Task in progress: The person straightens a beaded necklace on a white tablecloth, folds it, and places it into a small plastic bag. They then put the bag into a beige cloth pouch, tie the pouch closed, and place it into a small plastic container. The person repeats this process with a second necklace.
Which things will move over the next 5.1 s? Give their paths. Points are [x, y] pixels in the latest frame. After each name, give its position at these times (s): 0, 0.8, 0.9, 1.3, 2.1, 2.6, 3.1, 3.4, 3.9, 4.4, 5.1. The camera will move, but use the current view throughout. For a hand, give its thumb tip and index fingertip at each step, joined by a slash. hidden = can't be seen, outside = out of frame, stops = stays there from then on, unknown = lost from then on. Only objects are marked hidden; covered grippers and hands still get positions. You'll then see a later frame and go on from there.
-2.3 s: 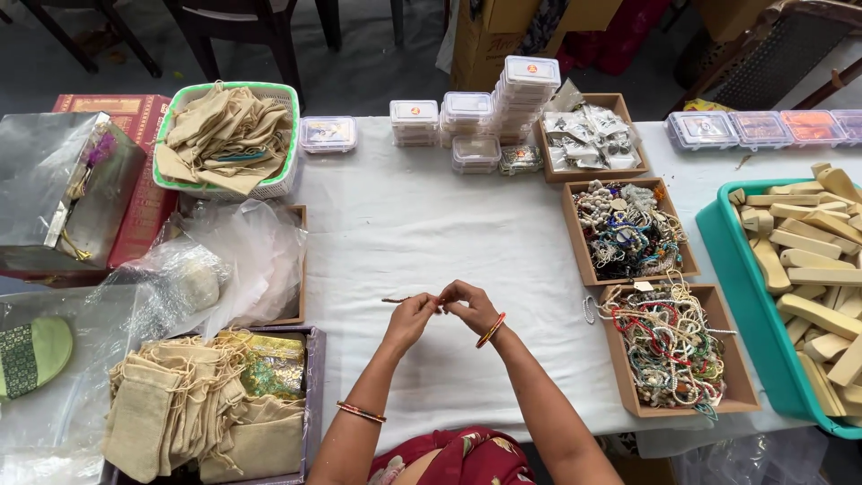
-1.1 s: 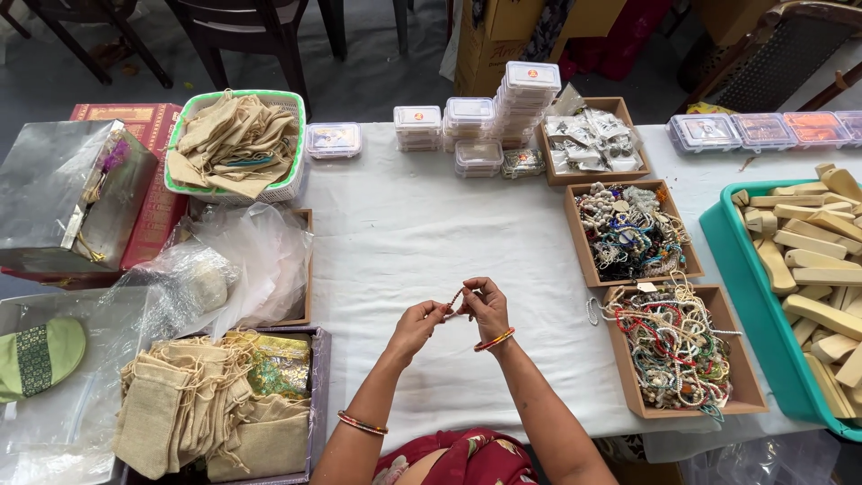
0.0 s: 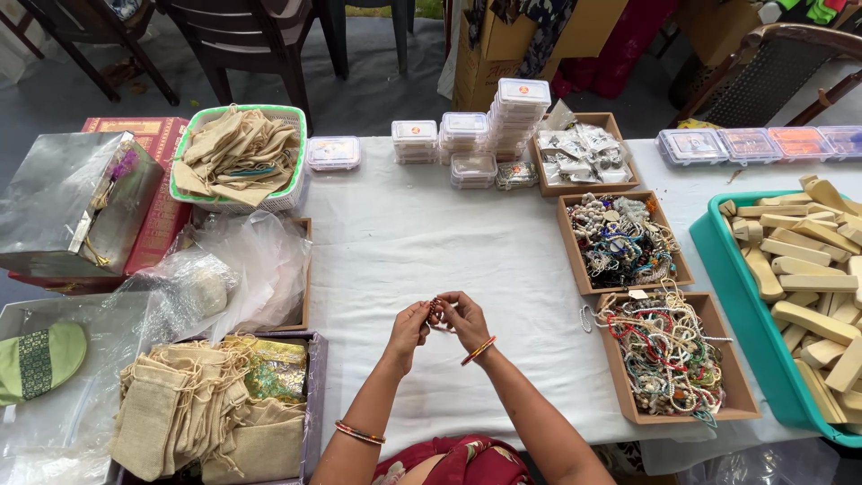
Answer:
brown beaded necklace: [436, 315] [440, 318] [442, 317] [433, 305] [439, 317] [444, 318] [435, 324] [445, 328] [453, 328] [452, 316] hidden
small clear plastic bag: hidden hidden hidden hidden hidden hidden hidden hidden [297, 220] [409, 276] [404, 278]
left hand: [427, 303]/[437, 311] [436, 307]/[444, 320] [435, 305]/[444, 318] [433, 301]/[441, 304] [437, 309]/[444, 316] [438, 310]/[444, 302] [432, 314]/[435, 311] [343, 269]/[323, 248] [352, 244]/[335, 225] [432, 311]/[438, 305] [428, 304]/[438, 290]
right hand: [441, 304]/[438, 299] [449, 308]/[456, 309] [459, 306]/[461, 308] [443, 334]/[439, 331] [443, 320]/[439, 307] [450, 313]/[448, 305] [438, 319]/[429, 308] [448, 320]/[442, 313] [458, 324]/[452, 317] [460, 311]/[456, 301] [438, 316]/[447, 280]

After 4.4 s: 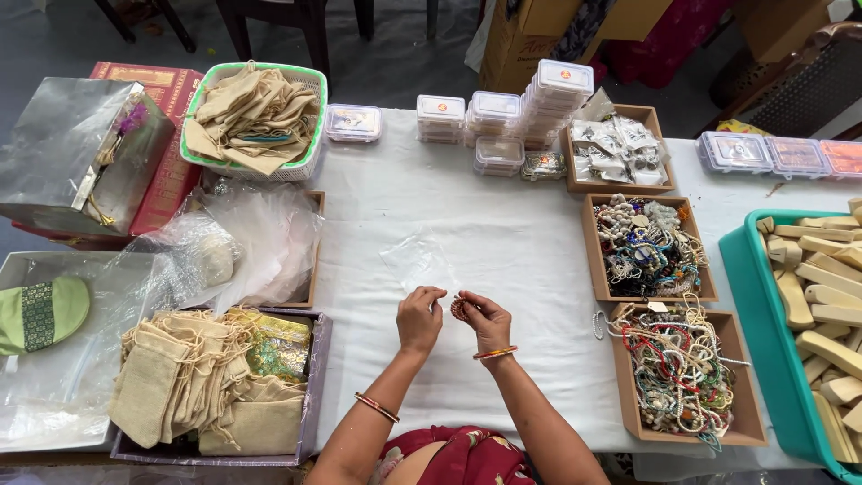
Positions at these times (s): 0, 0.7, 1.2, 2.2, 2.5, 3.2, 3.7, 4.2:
brown beaded necklace: [458, 309] hidden hidden [470, 313] [447, 323] [429, 307] [421, 306] hidden
small clear plastic bag: [418, 263] [413, 266] [446, 285] [457, 302] [471, 297] [467, 296] [461, 296] [472, 294]
left hand: [437, 302]/[445, 296] [435, 295]/[446, 282] [394, 294]/[364, 263] [439, 319]/[438, 277] [450, 317]/[454, 304] [427, 288]/[440, 280] [415, 286]/[421, 293] [414, 312]/[425, 289]
right hand: [467, 304]/[463, 293] [444, 308]/[457, 273] [452, 279]/[452, 274] [494, 303]/[487, 293] [495, 283]/[500, 262] [510, 285]/[506, 273] [518, 278]/[508, 284] [424, 316]/[433, 281]

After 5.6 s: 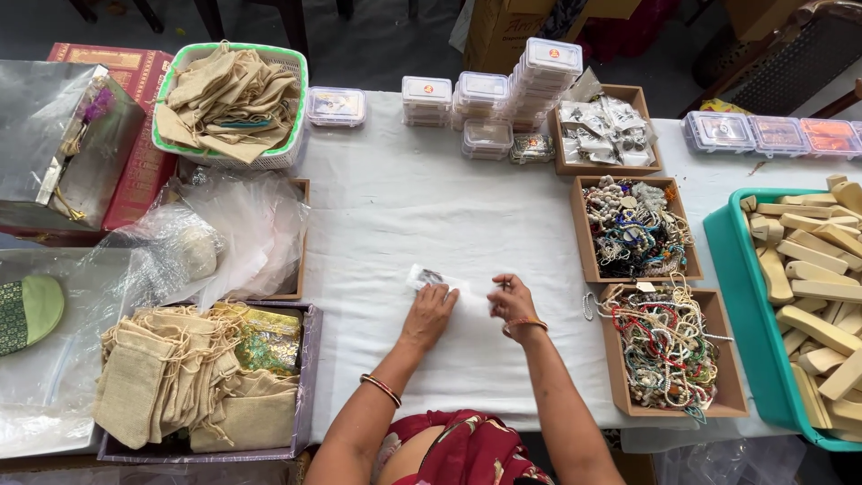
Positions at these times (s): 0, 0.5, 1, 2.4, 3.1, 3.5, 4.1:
small clear plastic bag: [447, 287] [433, 299] [429, 325] [438, 290] [434, 299] [434, 298] [436, 305]
left hand: [445, 304]/[453, 286] [416, 305]/[425, 304] [415, 312]/[419, 308] [436, 292]/[425, 282] [432, 313]/[427, 311] [427, 298]/[417, 297] [427, 291]/[417, 291]
right hand: [489, 296]/[492, 281] [470, 311]/[468, 280] [445, 321]/[436, 308] [451, 277]/[450, 278] [443, 300]/[445, 299] [439, 297]/[444, 288] [442, 296]/[448, 291]

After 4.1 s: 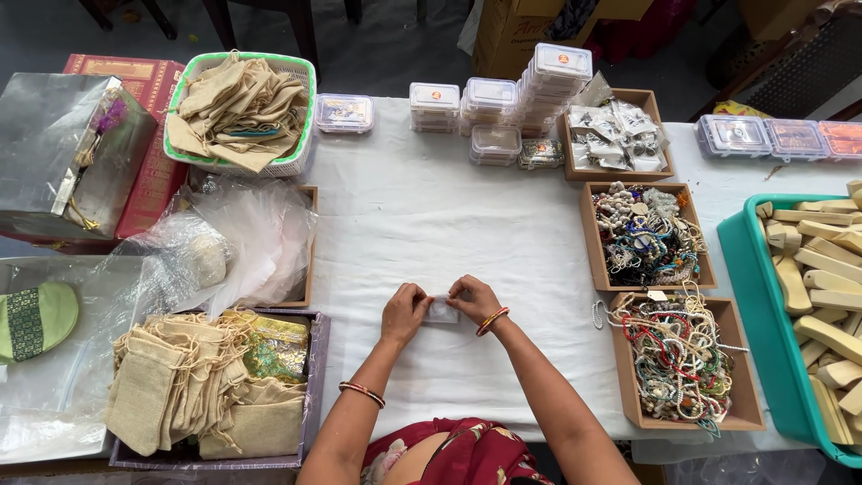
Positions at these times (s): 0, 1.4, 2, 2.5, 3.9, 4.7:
beige cloth drawstring pouch: [141, 393] [132, 408] [134, 397] [139, 354] [412, 275] [434, 270]
left hand: [432, 298]/[423, 297] [165, 336]/[125, 345] [157, 343]/[128, 349] [142, 349]/[123, 355] [438, 308]/[445, 290] [424, 306]/[418, 291]

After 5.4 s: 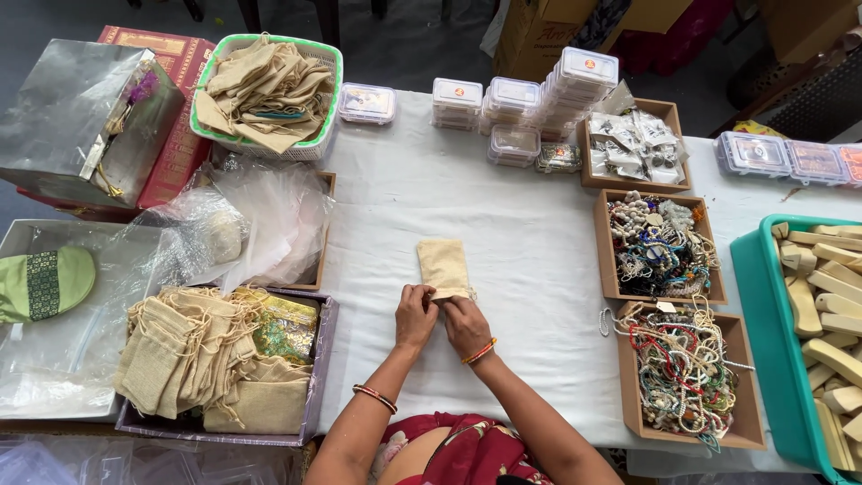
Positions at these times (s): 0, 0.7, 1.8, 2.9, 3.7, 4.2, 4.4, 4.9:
beige cloth drawstring pouch: [443, 268] [439, 267] [439, 272] [435, 261] [439, 281] [436, 287] [439, 284] [444, 280]
left hand: [431, 302]/[431, 291] [431, 303]/[434, 289] [419, 303]/[419, 298] [439, 303]/[442, 283] [435, 310]/[440, 292] [430, 308]/[435, 299] [433, 284]/[426, 264] [435, 276]/[437, 264]
right hand: [448, 311]/[444, 300] [432, 308]/[431, 284] [476, 302]/[475, 296] [449, 286]/[449, 282] [449, 304]/[445, 299] [453, 310]/[447, 303] [456, 284]/[453, 287] [459, 279]/[454, 273]

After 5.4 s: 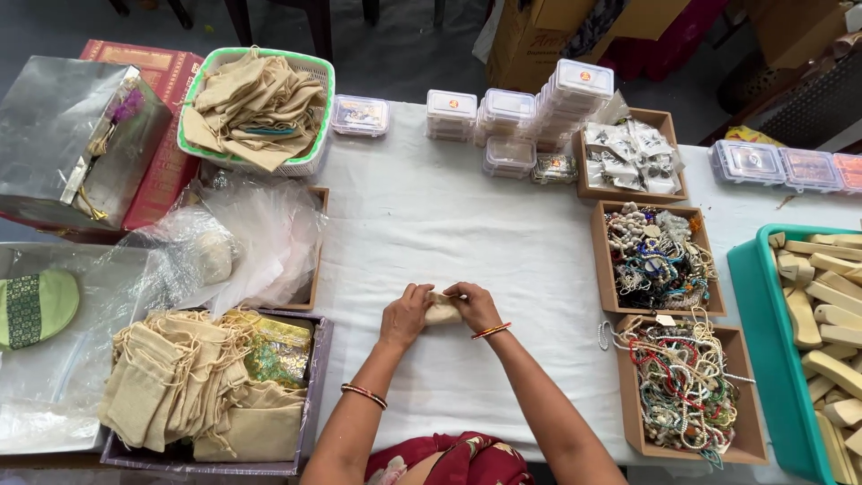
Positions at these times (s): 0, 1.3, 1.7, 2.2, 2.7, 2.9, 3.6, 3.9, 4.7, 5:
left hand: [432, 303]/[430, 287] [433, 327]/[442, 314] [435, 333]/[436, 316] [433, 343]/[441, 317] [440, 332]/[441, 306] [437, 334]/[440, 315] [434, 313]/[435, 308] [442, 309]/[441, 303] [434, 299]/[432, 297] [432, 304]/[434, 291]
right hand: [451, 298]/[446, 291] [467, 324]/[459, 321] [437, 319]/[440, 289] [459, 317]/[475, 290] [431, 329]/[446, 295] [429, 331]/[451, 294] [460, 324]/[456, 304] [469, 312]/[466, 302] [444, 312]/[458, 282] [476, 307]/[484, 282]

